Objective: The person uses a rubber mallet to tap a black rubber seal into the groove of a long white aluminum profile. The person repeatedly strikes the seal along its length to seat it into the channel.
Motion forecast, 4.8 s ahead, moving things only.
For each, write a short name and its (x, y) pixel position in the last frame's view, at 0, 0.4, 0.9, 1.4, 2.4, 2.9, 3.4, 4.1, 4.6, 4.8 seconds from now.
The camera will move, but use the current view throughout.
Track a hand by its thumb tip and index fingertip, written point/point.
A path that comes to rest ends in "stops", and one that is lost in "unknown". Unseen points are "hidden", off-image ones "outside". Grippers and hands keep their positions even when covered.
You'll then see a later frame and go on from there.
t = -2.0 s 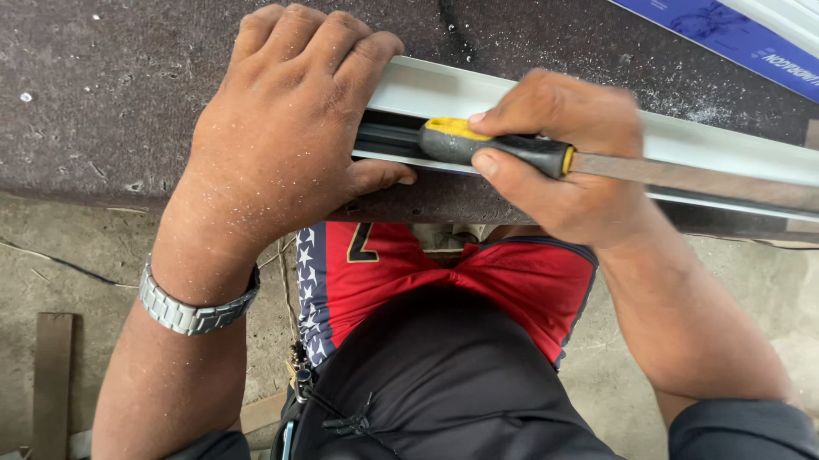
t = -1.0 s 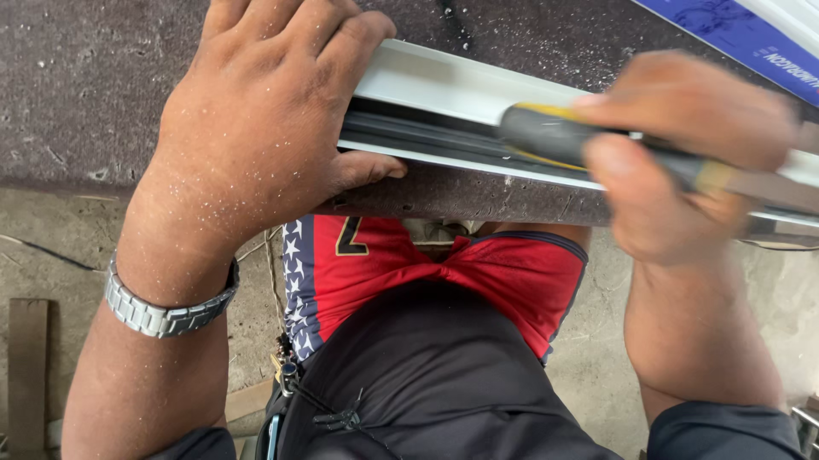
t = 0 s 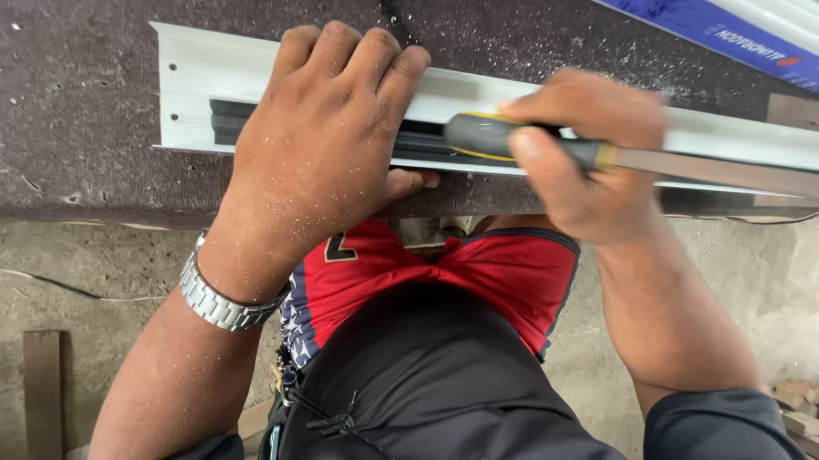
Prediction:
metal file with grey and yellow handle: (621, 157) (756, 205) (666, 168) (728, 184) (638, 167) (716, 194) (622, 215) (641, 184) (663, 176) (572, 169)
long white aluminum profile: (499, 121) (494, 125) (502, 122) (503, 124) (476, 122) (468, 125) (459, 128) (438, 126) (447, 127) (455, 125)
black rubber seal strip: (435, 143) (481, 150) (474, 146) (487, 150) (470, 151) (466, 154) (458, 155) (438, 155) (446, 156) (416, 154)
left hand: (418, 183)/(417, 46) (414, 189)/(414, 59) (408, 180)/(413, 44) (400, 180)/(409, 52) (409, 192)/(449, 130) (385, 186)/(423, 151) (393, 186)/(413, 145) (396, 181)/(386, 147) (392, 189)/(378, 149) (391, 187)/(376, 145)
right hand: (524, 137)/(509, 120) (597, 141)/(575, 121) (595, 153)/(575, 131) (627, 140)/(606, 122) (537, 184)/(548, 146) (698, 193)/(696, 123) (613, 221)/(602, 160) (617, 202)/(608, 168) (627, 180)/(634, 159) (605, 197)/(610, 182)

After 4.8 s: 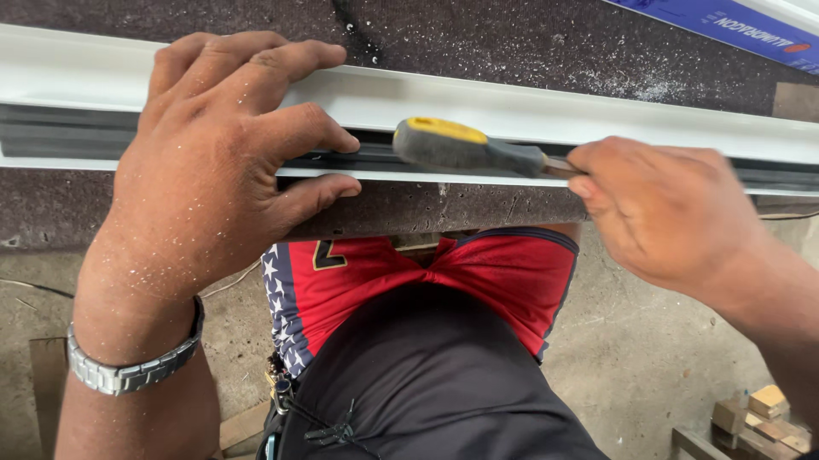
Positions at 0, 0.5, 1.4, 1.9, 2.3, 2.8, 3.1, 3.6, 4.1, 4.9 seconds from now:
metal file with grey and yellow handle: (557, 165) (562, 172) (528, 160) (547, 160) (573, 176) (562, 168) (570, 167) (754, 91) (741, 89) (592, 180)
long white aluminum profile: (422, 121) (418, 122) (553, 124) (419, 119) (417, 124) (417, 124) (423, 122) (481, 121) (498, 126) (435, 130)
black rubber seal strip: (381, 153) (401, 155) (543, 147) (391, 151) (385, 154) (397, 156) (406, 154) (473, 152) (513, 157) (431, 162)
left hand: (356, 189)/(337, 144) (314, 195)/(295, 149) (374, 144)/(372, 101) (358, 160)/(345, 147) (334, 155)/(322, 144) (326, 155)/(316, 143) (323, 153)/(321, 141) (394, 170)/(431, 139) (455, 178)/(497, 141) (392, 165)/(391, 150)
right hand: (591, 195)/(596, 179) (600, 190)/(603, 176) (573, 193)/(577, 182) (585, 194)/(588, 177) (588, 191)/(593, 169) (586, 186)/(592, 176) (602, 186)/(607, 176) (747, 125)/(721, 151) (745, 126)/(700, 114) (634, 217)/(616, 182)

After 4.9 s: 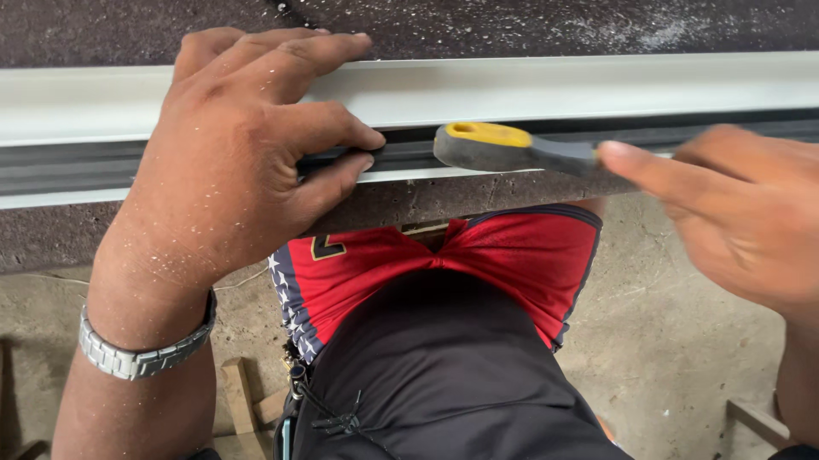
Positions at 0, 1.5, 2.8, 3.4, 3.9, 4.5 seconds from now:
metal file with grey and yellow handle: (601, 157) (675, 159) (715, 74) (637, 163) (724, 163) (690, 151)
long white aluminum profile: (409, 118) (420, 116) (419, 115) (403, 109) (421, 110) (469, 106)
black rubber seal strip: (409, 151) (419, 148) (424, 149) (430, 144) (433, 144) (464, 138)
left hand: (370, 156)/(366, 142) (353, 160)/(343, 149) (357, 172)/(396, 142) (374, 156)/(405, 134) (370, 162)/(400, 133) (362, 161)/(396, 133)
right hand: (652, 194)/(626, 157) (661, 159)/(621, 126) (732, 106)/(698, 121) (687, 180)/(665, 141) (677, 162)/(649, 131) (693, 168)/(668, 121)

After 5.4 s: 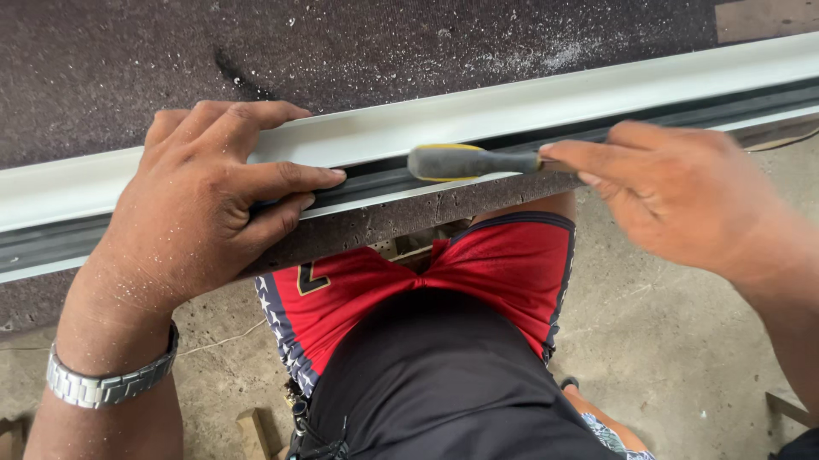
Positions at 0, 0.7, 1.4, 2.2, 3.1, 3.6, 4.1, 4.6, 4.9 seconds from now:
metal file with grey and yellow handle: (544, 162) (539, 156) (498, 154) (560, 160) (641, 58) (586, 160) (575, 170) (628, 157) (611, 155)
long white aluminum profile: (409, 146) (371, 150) (445, 141) (415, 149) (432, 165) (412, 156) (420, 161) stops
black rubber seal strip: (390, 176) (350, 190) (341, 190) (401, 181) (429, 192) (420, 186) stops
left hand: (305, 205)/(330, 182) (307, 210)/(333, 185) (288, 209)/(314, 182) (299, 217)/(332, 189) (289, 242)/(318, 211) (373, 211)/(407, 177) (373, 211)/(403, 180) (373, 210)/(399, 182) (369, 211)/(395, 183)
right hand: (613, 172)/(564, 147) (578, 169)/(533, 143) (584, 165)/(535, 147) (602, 164)/(568, 135) (684, 84)/(691, 53) (640, 164)/(613, 146) (638, 171)/(607, 154) (632, 166)/(588, 154) (638, 164)/(593, 146)

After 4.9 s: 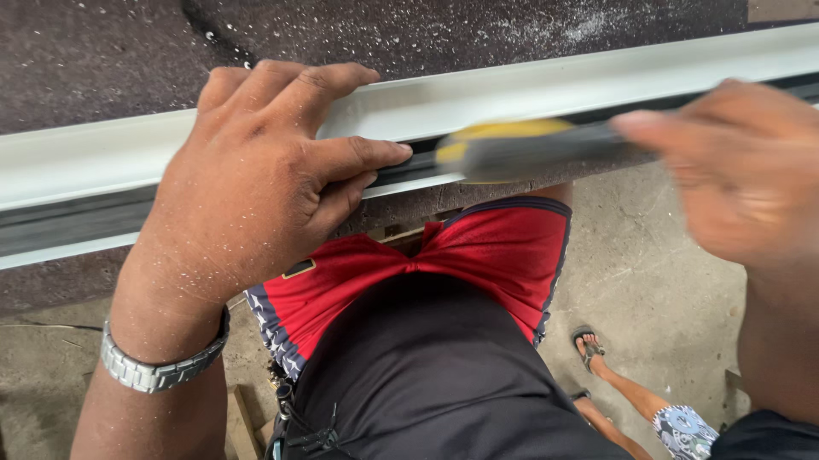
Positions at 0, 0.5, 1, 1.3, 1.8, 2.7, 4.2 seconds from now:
metal file with grey and yellow handle: (627, 137) (635, 152) (650, 143) (687, 125) (628, 137) (637, 149) (626, 130)
long white aluminum profile: (422, 130) (415, 137) (445, 132) (458, 124) (470, 125) (454, 132) (521, 102)
black rubber seal strip: (422, 161) (415, 168) (443, 159) (455, 152) (466, 154) (451, 161) (428, 146)
left hand: (360, 190)/(390, 159) (365, 192)/(356, 176) (360, 186)/(356, 170) (355, 184)/(353, 166) (354, 185)/(354, 165) (387, 189)/(406, 160) (350, 159)/(377, 148)
right hand: (654, 148)/(609, 126) (640, 157)/(601, 126) (683, 149)/(651, 119) (698, 136)/(668, 113) (694, 155)/(652, 122) (687, 151)/(649, 127) (697, 165)/(657, 130)

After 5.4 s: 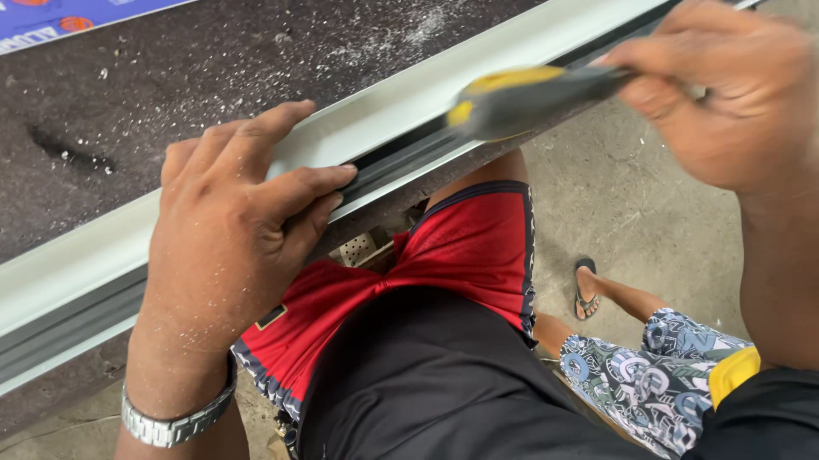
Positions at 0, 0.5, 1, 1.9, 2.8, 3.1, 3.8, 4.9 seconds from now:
metal file with grey and yellow handle: (627, 77) hidden hidden (450, 133) (397, 174) (434, 106) outside outside
long white aluminum profile: (390, 134) (246, 216) (256, 198) (277, 175) (382, 117) (370, 128) (369, 140) (403, 119)
black rubber seal strip: (397, 161) (229, 252) (266, 226) (276, 206) (388, 142) (376, 152) (374, 162) (245, 208)
left hand: (333, 202)/(342, 173) (405, 215)/(415, 152) (222, 284)/(222, 232) (252, 250)/(219, 222) (245, 254)/(214, 212) (225, 263)/(198, 226) (243, 254)/(214, 219) (500, 48)/outside
right hand: (601, 104)/(590, 78) (379, 104)/(350, 74) unknown

